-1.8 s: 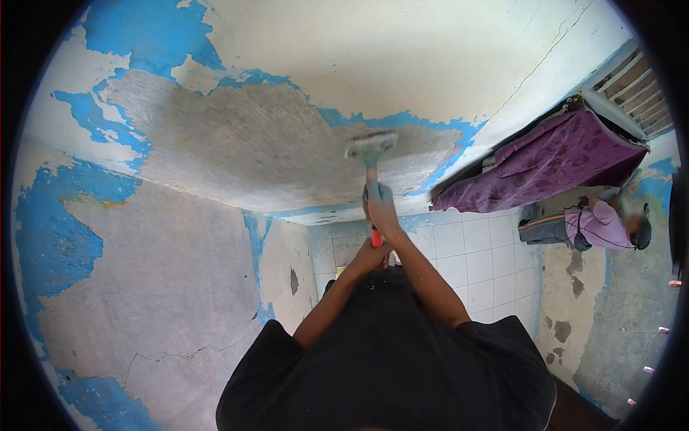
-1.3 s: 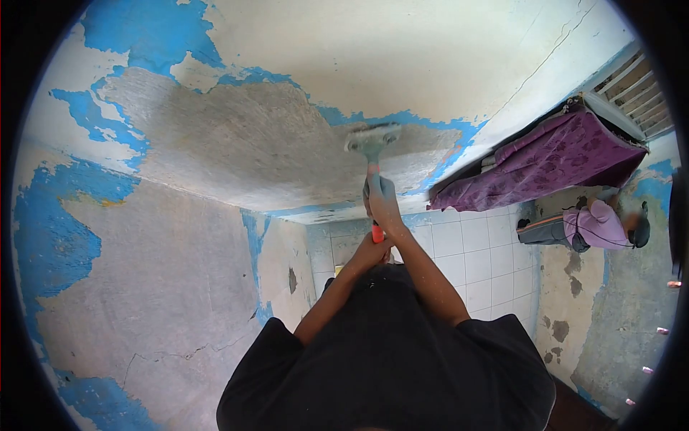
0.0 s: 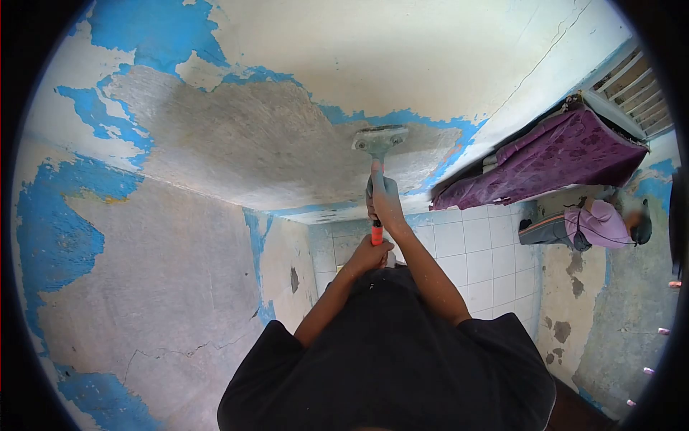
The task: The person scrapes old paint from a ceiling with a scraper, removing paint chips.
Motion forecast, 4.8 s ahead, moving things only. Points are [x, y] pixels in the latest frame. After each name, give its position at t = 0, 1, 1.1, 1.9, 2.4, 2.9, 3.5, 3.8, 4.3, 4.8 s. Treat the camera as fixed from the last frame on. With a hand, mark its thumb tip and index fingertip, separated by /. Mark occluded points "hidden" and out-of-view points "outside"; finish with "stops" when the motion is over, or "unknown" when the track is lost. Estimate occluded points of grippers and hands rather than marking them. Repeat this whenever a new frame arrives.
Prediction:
paint scraper with orange and black handle: [378, 163] [379, 162] [376, 171] [375, 169] [374, 171] [374, 161] [372, 156] [365, 165] [363, 159] [360, 166]
left hand: [391, 244]/[384, 253] [390, 240]/[384, 249] [389, 246]/[382, 254] [387, 245]/[381, 253] [384, 246]/[378, 254] [383, 240]/[378, 249] [382, 232]/[376, 242] [382, 240]/[376, 248] stops
right hand: [376, 165]/[378, 197] [378, 161]/[379, 192] [373, 170]/[376, 199] [371, 169]/[375, 198] [368, 171]/[373, 200] [368, 162]/[373, 193] [360, 154]/[367, 189] [354, 162]/[365, 194] [351, 157]/[363, 189] [348, 168]/[361, 196]

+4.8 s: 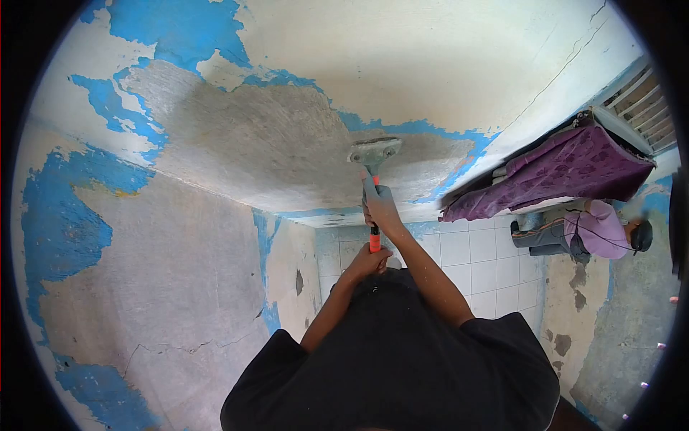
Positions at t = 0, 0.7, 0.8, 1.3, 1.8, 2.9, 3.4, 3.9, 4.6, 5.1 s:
paint scraper with orange and black handle: [374, 173] [375, 168] [376, 162] [375, 172] [371, 178] [388, 174] [393, 169] [393, 172] [388, 181] [389, 174]
left hand: [391, 250]/[381, 259] [388, 244]/[379, 252] [386, 241]/[379, 249] [386, 246]/[380, 254] [388, 250]/[383, 258] [396, 249]/[391, 258] [402, 246]/[396, 254] [400, 246]/[393, 253] [399, 252]/[392, 259] [403, 250]/[397, 260]
right hand: [363, 175]/[374, 204] [358, 173]/[368, 198] [358, 166]/[369, 192] [360, 177]/[370, 200] [357, 184]/[366, 204] [371, 178]/[381, 200] [378, 174]/[387, 196] [376, 176]/[387, 198] stops

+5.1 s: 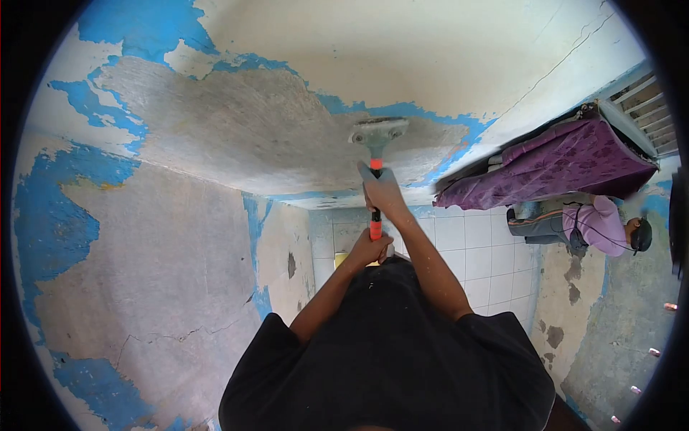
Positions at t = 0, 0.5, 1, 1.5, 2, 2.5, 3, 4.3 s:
paint scraper with orange and black handle: [377, 158] [375, 158] [372, 155] [368, 166] [365, 167] [374, 161] [376, 158] [344, 153]
left hand: [391, 238]/[384, 248] [392, 238]/[384, 247] [395, 234]/[387, 243] [397, 242]/[388, 251] [393, 244]/[385, 254] [390, 237]/[383, 246] [378, 231]/[371, 241] [364, 227]/[358, 235]
right hand: [359, 164]/[370, 188] [359, 165]/[369, 188] [359, 160]/[369, 184] [357, 172]/[366, 192] [354, 175]/[364, 195] [355, 163]/[367, 184] [374, 155]/[365, 174] [336, 151]/[334, 176]

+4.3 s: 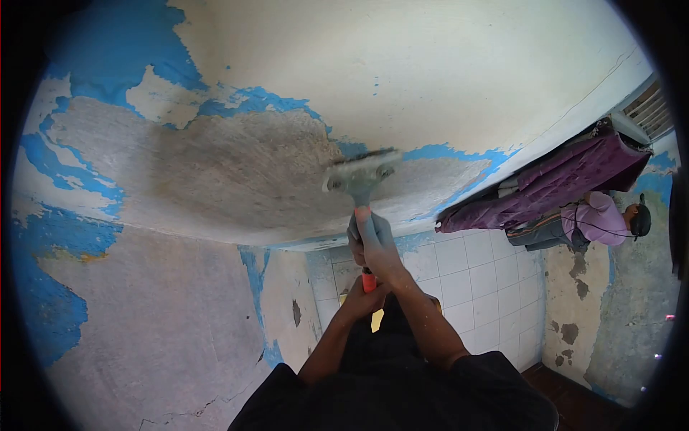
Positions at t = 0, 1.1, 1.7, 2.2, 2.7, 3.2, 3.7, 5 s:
paint scraper with orange and black handle: [362, 205] [352, 216] [357, 208] [356, 209] [351, 197] [358, 197] [364, 197] [379, 210]
left hand: [389, 282]/[383, 291] [386, 297]/[383, 308] [392, 294]/[385, 304] [391, 293]/[386, 303] [384, 278]/[378, 288] [384, 280]/[377, 292] [389, 283]/[383, 294] [409, 277]/[403, 288]
right hand: [361, 209]/[359, 236] [348, 223]/[352, 250] [354, 215]/[357, 245] [350, 216]/[353, 247] [344, 203]/[348, 234] [351, 205]/[353, 235] [358, 204]/[358, 237] [376, 215]/[381, 238]

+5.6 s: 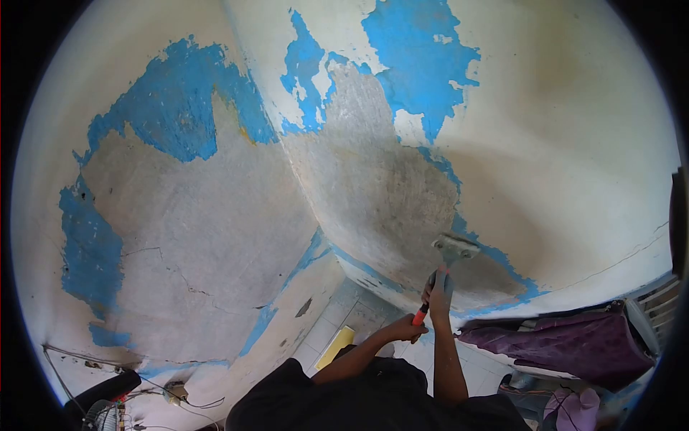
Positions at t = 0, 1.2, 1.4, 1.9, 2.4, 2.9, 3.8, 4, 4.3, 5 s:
paint scraper with orange and black handle: [446, 266] [207, 276] [183, 287] [158, 284] [154, 274] [169, 279] [154, 269] [155, 270] [148, 264] [156, 265]
left hand: [427, 329]/[417, 333] [260, 319]/[266, 330] [244, 320]/[251, 330] [202, 332]/[220, 325] [194, 327]/[211, 325] [210, 333]/[226, 334] [194, 325]/[214, 327] [198, 324]/[218, 326] [191, 323]/[211, 326] [201, 325]/[221, 329]
right hand: [444, 263]/[434, 282] [193, 283]/[206, 296] [171, 292]/[184, 303] [144, 289]/[159, 302] [139, 280]/[153, 295] [151, 284]/[165, 298] [139, 275]/[154, 291] [140, 277]/[155, 292] [132, 273]/[148, 288] [140, 272]/[156, 287]

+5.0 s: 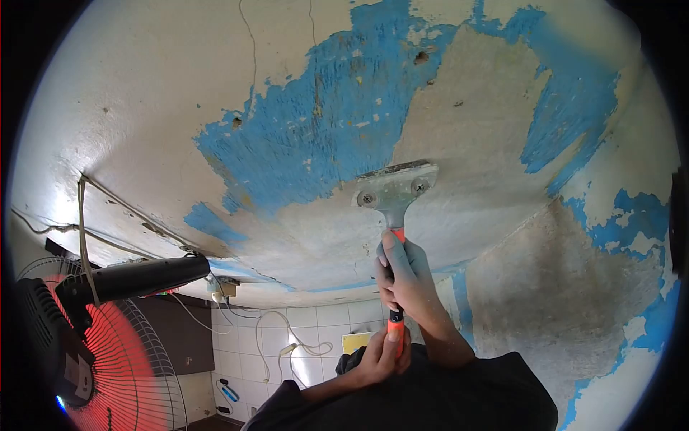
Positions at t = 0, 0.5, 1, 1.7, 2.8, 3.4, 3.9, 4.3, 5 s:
paint scraper with orange and black handle: [395, 226] [399, 228] [398, 220] [394, 224] [397, 216] [404, 225] [409, 216] [412, 210] [378, 234]
left hand: [393, 331]/[406, 344] [391, 330]/[403, 342] [390, 325]/[405, 337] [386, 327]/[397, 342] [384, 321]/[398, 335] [391, 330]/[402, 343] [398, 329]/[412, 343] [406, 327]/[419, 340] [376, 329]/[393, 348]
right hand: [387, 233]/[388, 264] [391, 234]/[389, 263] [388, 227]/[388, 257] [382, 231]/[386, 261] [389, 225]/[387, 256] [394, 231]/[393, 260] [398, 224]/[397, 257] [405, 223]/[405, 255] [367, 244]/[373, 272]

